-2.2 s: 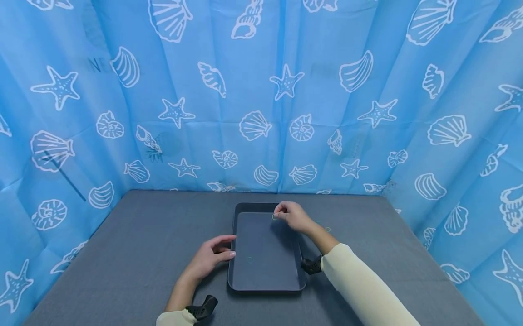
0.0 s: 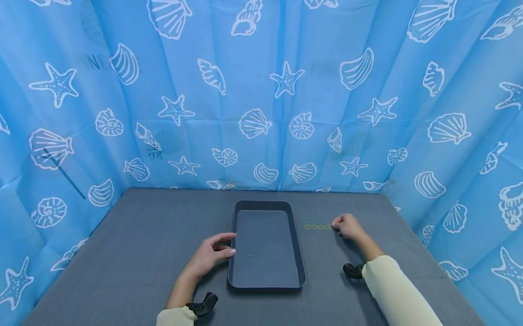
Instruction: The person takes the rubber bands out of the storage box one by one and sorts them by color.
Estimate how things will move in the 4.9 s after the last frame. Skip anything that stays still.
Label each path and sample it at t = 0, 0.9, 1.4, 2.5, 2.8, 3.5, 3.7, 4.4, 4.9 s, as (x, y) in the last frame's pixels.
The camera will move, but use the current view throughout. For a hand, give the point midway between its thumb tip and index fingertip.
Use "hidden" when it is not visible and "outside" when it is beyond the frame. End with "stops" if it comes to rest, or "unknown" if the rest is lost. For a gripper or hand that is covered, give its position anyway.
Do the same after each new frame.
right hand: (339, 226) (340, 227) (338, 225) (301, 212) (289, 216) (263, 237) (258, 244) (251, 252) (253, 256)

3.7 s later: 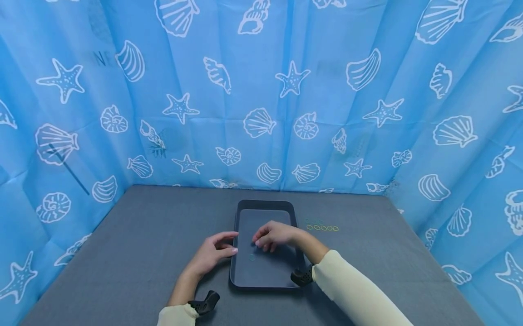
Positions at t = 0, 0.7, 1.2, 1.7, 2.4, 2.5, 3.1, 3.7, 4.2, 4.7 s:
green rubber band: (252, 257) (252, 257) (251, 257) (251, 257) (253, 254) (253, 253) (270, 228) (287, 218) (305, 216) (320, 219)
right hand: (260, 243) (253, 252) (255, 255) (255, 255) (258, 252) (259, 249) (275, 227) (292, 216) (310, 213) (326, 217)

